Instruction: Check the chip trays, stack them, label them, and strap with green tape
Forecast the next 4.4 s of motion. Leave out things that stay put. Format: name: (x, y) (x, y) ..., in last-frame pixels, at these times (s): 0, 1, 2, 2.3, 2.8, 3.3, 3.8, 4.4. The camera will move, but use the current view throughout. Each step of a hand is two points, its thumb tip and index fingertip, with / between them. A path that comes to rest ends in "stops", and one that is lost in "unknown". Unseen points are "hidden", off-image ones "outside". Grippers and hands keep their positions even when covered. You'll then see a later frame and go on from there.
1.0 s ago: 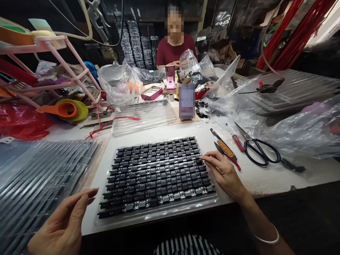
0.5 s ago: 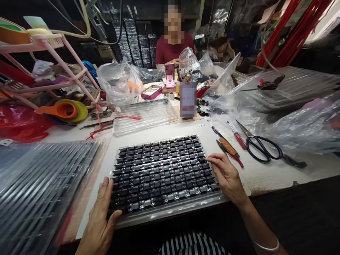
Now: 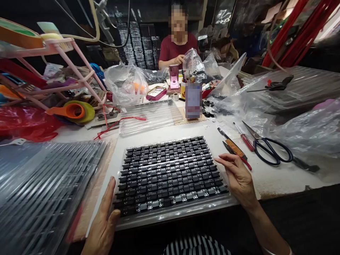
clear tray of black chips: (169, 177) (176, 176) (174, 174) (174, 174) (178, 174) (175, 174) (176, 173) (173, 173)
left hand: (118, 206)/(113, 181) (115, 152)/(120, 147) (112, 152)/(114, 143) (105, 154)/(110, 144) (114, 154)/(119, 148) (99, 220)/(103, 200) (149, 234)/(150, 217) (181, 228)/(181, 212)
right hand: (227, 167)/(216, 160) (211, 148)/(208, 147) (214, 147)/(212, 139) (212, 148)/(210, 140) (212, 150)/(209, 144) (223, 173)/(222, 161) (225, 174)/(222, 163) (225, 173)/(220, 163)

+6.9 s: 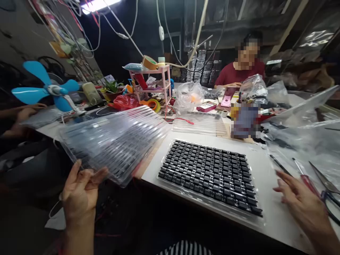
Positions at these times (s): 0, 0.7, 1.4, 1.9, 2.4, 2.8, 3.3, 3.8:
clear tray of black chips: (207, 174) (206, 174) (202, 171) (200, 169) (198, 166) (203, 169) (239, 223) (248, 236)
clear ribbed plastic lid: (117, 140) (206, 172) (201, 169) (200, 168) (196, 164) (203, 167) (239, 221) (246, 233)
left hand: (96, 170)/(85, 159) (164, 156)/(164, 151) (171, 148)/(170, 143) (172, 148)/(171, 144) (172, 146)/(171, 145) (172, 148)/(172, 145) (199, 162)/(198, 155) (260, 201)/(240, 181)
right hand: (278, 178)/(274, 171) (257, 178)/(255, 175) (255, 174)/(252, 165) (250, 173)/(247, 167) (250, 166)/(248, 162) (248, 171)/(247, 167) outside outside

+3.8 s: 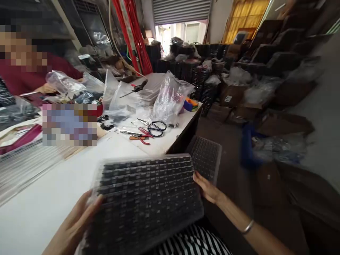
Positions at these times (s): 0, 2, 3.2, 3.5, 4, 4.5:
clear tray of black chips: hidden hidden outside (75, 230) (85, 246) (89, 250)
clear ribbed lid with green sticker: hidden hidden outside (72, 230) (80, 246) (84, 251)

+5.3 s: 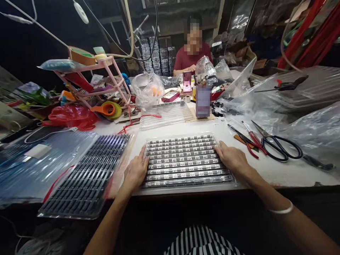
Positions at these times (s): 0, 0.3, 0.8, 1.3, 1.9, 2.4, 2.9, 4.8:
clear ribbed plastic tray cover: (184, 159) (183, 156) (182, 157) (183, 157) (193, 153) (234, 140) hidden hidden
left hand: (147, 157)/(143, 149) (146, 162)/(145, 153) (146, 161)/(145, 152) (141, 168)/(144, 159) (140, 169)/(143, 159) (141, 167)/(142, 159) (145, 170)/(143, 159) (124, 168)/(131, 158)
right hand: (216, 148)/(219, 146) (214, 158)/(210, 148) (192, 179)/(188, 158) (216, 148)/(219, 142) (227, 144)/(225, 133) (274, 172)/(263, 159) unknown

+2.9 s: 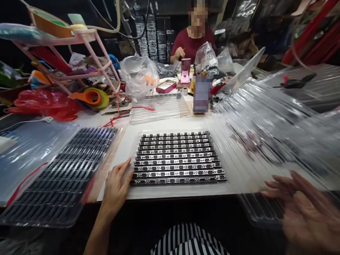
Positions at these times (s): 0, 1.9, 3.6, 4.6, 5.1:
clear tray of black chips: (178, 157) (179, 160) (176, 160) (166, 180) (178, 153)
clear ribbed lid with green sticker: hidden hidden hidden (170, 171) (180, 147)
left hand: (132, 171)/(131, 158) (105, 171)/(116, 157) (134, 169)/(135, 154) (127, 199)/(129, 188) (131, 141)/(128, 138)

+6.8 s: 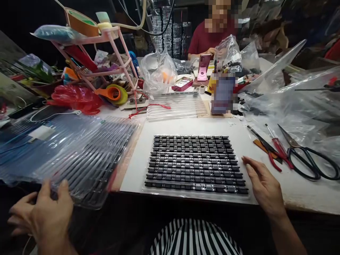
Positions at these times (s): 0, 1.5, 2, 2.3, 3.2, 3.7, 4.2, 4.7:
clear tray of black chips: (194, 163) (189, 163) (192, 162) (189, 158) (190, 157) (191, 157) stops
left hand: (68, 180)/(48, 171) (158, 150)/(152, 136) (157, 188)/(144, 161) (159, 180)/(149, 156) (186, 185)/(184, 162) (158, 182)/(146, 160) (155, 182)/(145, 161) (154, 183)/(143, 163)
right hand: (247, 166)/(243, 158) (242, 158)/(228, 144) (243, 187)/(244, 166) (239, 172)/(239, 156) (243, 170)/(238, 158) (241, 171)/(237, 159) stops

